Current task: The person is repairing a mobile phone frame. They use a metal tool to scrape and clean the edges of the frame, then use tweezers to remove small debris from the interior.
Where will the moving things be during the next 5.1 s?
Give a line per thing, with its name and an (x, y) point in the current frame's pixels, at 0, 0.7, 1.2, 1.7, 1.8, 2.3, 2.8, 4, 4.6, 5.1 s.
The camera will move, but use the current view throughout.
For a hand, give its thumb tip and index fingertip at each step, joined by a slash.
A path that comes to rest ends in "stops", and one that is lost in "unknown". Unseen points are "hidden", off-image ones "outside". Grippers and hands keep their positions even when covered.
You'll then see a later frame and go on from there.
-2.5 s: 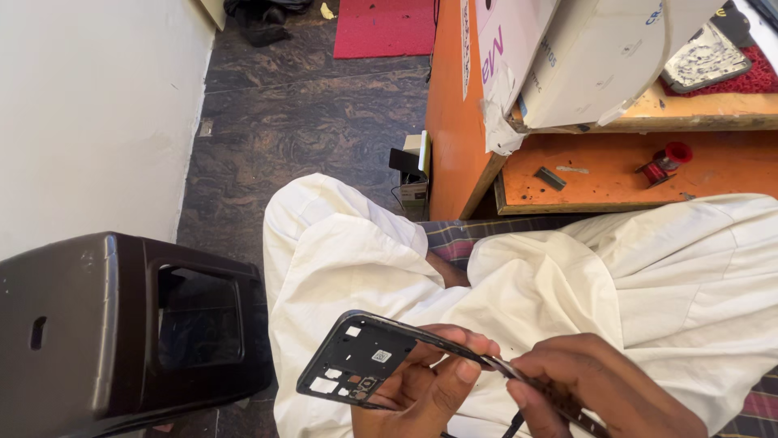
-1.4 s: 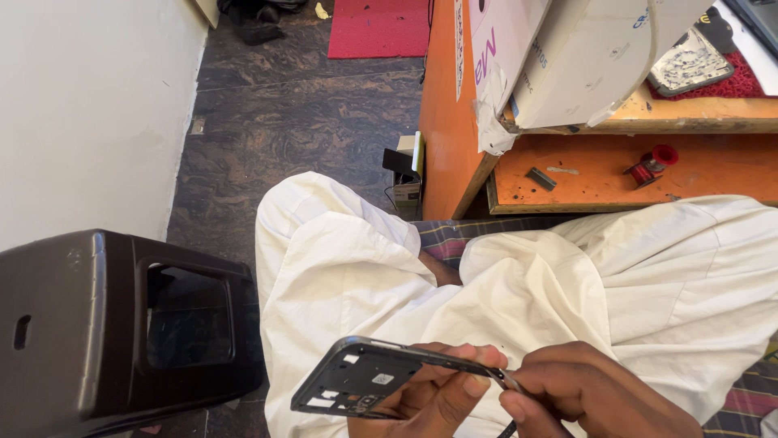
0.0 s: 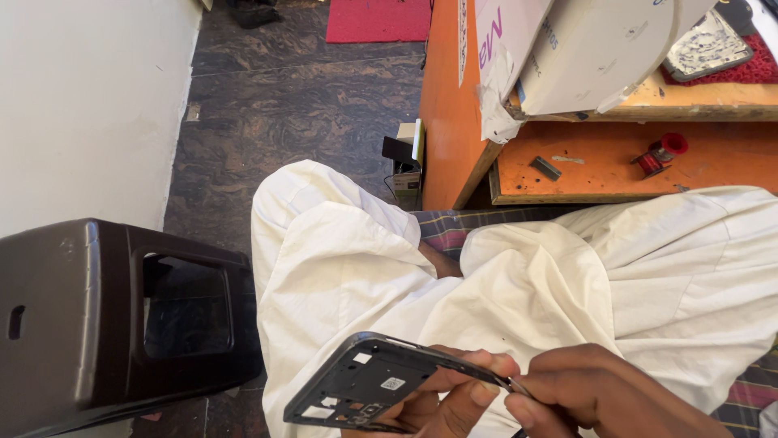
black phone frame: (389, 389) (390, 399) (389, 378) (411, 353) (412, 353) (393, 401) (392, 407) (389, 430) outside outside
metal tweezers: (537, 403) (527, 399) (522, 383) (552, 405) (555, 413) (530, 434) outside outside outside outside
left hand: (487, 383)/(480, 364) (488, 390)/(481, 367) (485, 381)/(479, 354) (369, 371)/(472, 350) (295, 354)/(459, 349) (443, 393)/(441, 374) (444, 394)/(441, 367) (477, 408)/(454, 375) (483, 412)/(455, 387) (485, 412)/(452, 388)
right hand: (514, 403)/(522, 389) (510, 387)/(522, 381) (521, 393)/(533, 399) (515, 395)/(518, 374) (518, 408)/(520, 383) (496, 437)/(501, 425) (520, 434)/(506, 401) outside/(520, 430) outside outside/(520, 435)

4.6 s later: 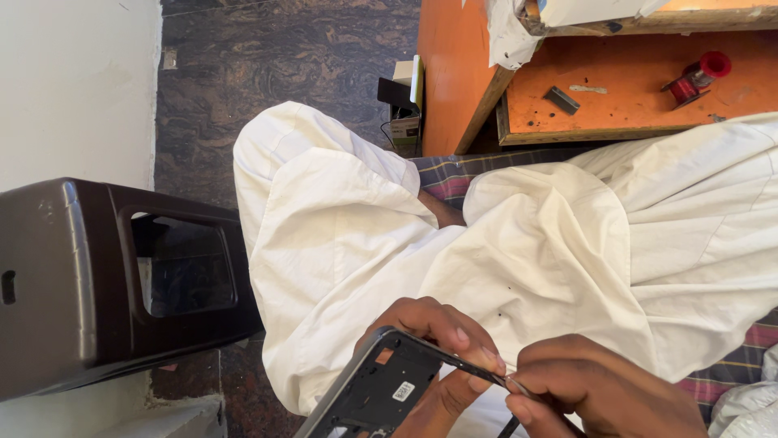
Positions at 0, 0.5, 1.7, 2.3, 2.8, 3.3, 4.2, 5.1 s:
black phone frame: (395, 402) (395, 401) (390, 368) (389, 388) (387, 393) (383, 397) (393, 408) (392, 415)
metal tweezers: (545, 409) (545, 408) (508, 365) (511, 377) (511, 376) (510, 381) (521, 401) (519, 393)
left hand: (489, 363)/(459, 339) (491, 363)/(456, 340) (480, 359)/(457, 320) (483, 369)/(454, 332) (479, 367)/(451, 336) (482, 373)/(451, 342) (493, 378)/(454, 342) (490, 385)/(450, 350)
right hand: (513, 391)/(524, 384) (509, 390)/(524, 380) (515, 385)/(523, 358) (517, 385)/(529, 357) (519, 388)/(529, 363) (525, 398)/(528, 373) (520, 391)/(540, 377) (527, 407)/(539, 376)

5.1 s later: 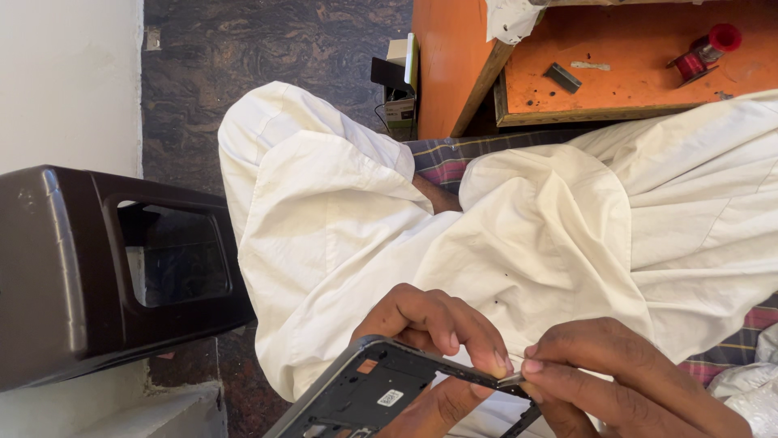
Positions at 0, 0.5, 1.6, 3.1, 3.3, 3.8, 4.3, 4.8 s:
black phone frame: (389, 404) (393, 405) (395, 387) (410, 330) (410, 330) (418, 337) (421, 334) (426, 335)
metal tweezers: (517, 378) (517, 380) (522, 367) (530, 332) (533, 337) (516, 346) (509, 342) (527, 339)
left hand: (488, 372)/(448, 337) (491, 374)/(449, 343) (491, 363)/(455, 332) (247, 299)/(365, 198) (261, 297)/(381, 220) (303, 291)/(409, 249) (315, 287)/(421, 242) (325, 278)/(430, 241)
right hand: (525, 391)/(537, 362) (531, 394)/(522, 367) (524, 384)/(524, 361) (521, 339)/(509, 329) (528, 353)/(515, 344) (527, 352)/(506, 338) (517, 345)/(516, 335) (514, 354)/(507, 326)

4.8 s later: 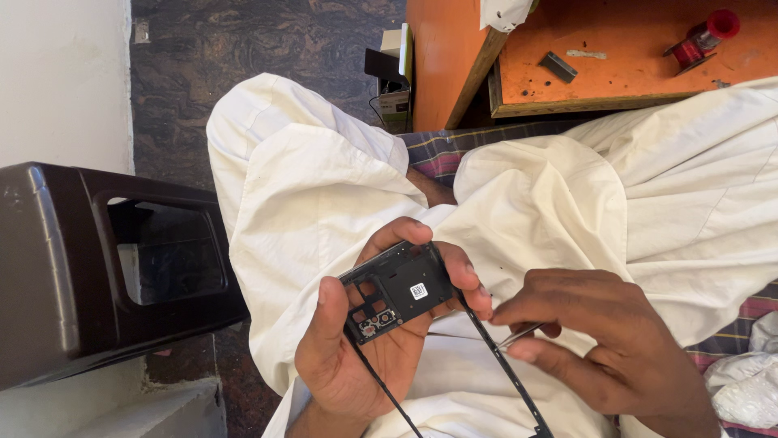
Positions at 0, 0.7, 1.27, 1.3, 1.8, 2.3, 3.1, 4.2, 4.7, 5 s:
black phone frame: (419, 331) (422, 329) (424, 329) (424, 329) (418, 326) (409, 315) stops
metal tweezers: (523, 332) (511, 340) (527, 318) (530, 317) (551, 293) (539, 278) (532, 252) (522, 260) stops
right hand: (510, 347)/(502, 320) (521, 348)/(522, 334) (534, 332)/(526, 313) (536, 329)/(527, 311) (539, 302)/(527, 301) (515, 288)/(513, 284) (504, 259)/(505, 260) (491, 255)/(491, 247) (488, 260)/(487, 260) (485, 258)/(485, 253)

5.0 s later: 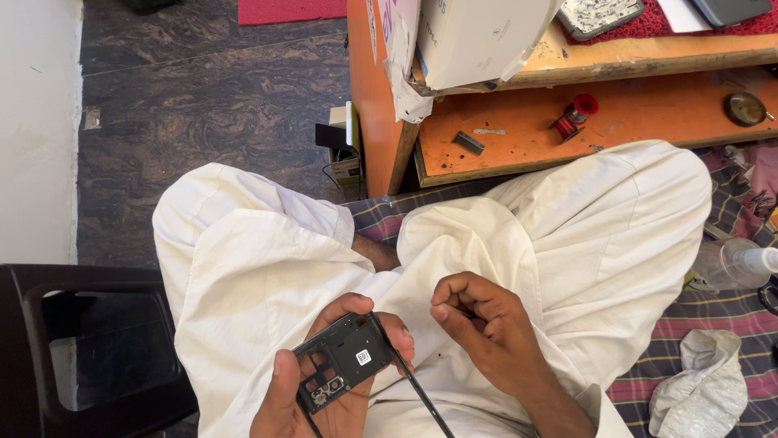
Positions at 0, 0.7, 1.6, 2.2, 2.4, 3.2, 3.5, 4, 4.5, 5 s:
black phone frame: (361, 382) (361, 380) (361, 379) (361, 378) (361, 378) (315, 271) (311, 323) (296, 345) stops
metal tweezers: (469, 313) (470, 314) (477, 321) (480, 325) (476, 325) hidden hidden (422, 277) (419, 305) (420, 331)
razor blade: (469, 144) (469, 144) (469, 144) (469, 144) (469, 144) (469, 144) (469, 144) (469, 144) (479, 132) (432, 288)
left hand: (276, 348)/(367, 305) (276, 343)/(364, 303) (274, 340)/(362, 300) (276, 338)/(362, 301) (274, 338)/(361, 301) (324, 237)/(292, 206) (310, 280)/(270, 243) (420, 307)/(423, 270) (418, 301)/(443, 284) (446, 316)/(453, 293)
right hand: (438, 312)/(437, 307) (440, 318)/(437, 315) (449, 329)/(452, 326) (449, 334)/(452, 331) (442, 340)/(445, 333) (441, 250)/(441, 250) (452, 283)/(448, 287) (426, 262)/(422, 255) (479, 141)/(493, 135) (453, 295)/(456, 289)

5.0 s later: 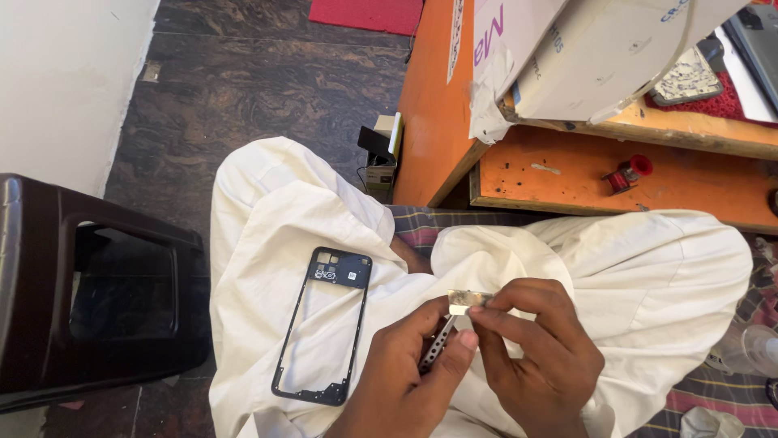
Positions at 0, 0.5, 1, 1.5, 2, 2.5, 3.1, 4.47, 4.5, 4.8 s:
metal tweezers: (436, 342) (422, 340) (423, 332) (430, 340) (425, 343) (429, 321) (426, 334) (450, 347) stops
razor blade: (469, 301) (465, 305) (486, 311) (478, 328) (511, 240) (502, 173) stops
left hand: (467, 333)/(474, 314) (455, 323)/(454, 308) (449, 322)/(454, 306) (453, 334)/(454, 312) (447, 334)/(446, 317) (446, 326)/(446, 304) (421, 307)/(430, 293) (433, 343)/(438, 324) (433, 343)/(437, 326) (343, 277)/(361, 258)
right hand: (477, 314)/(484, 309) (464, 319)/(474, 318) (482, 325)/(495, 328) (482, 333)/(496, 338) (504, 248)/(519, 259) (486, 285)/(475, 285) (435, 357)/(426, 348) (469, 359)/(454, 364) stops

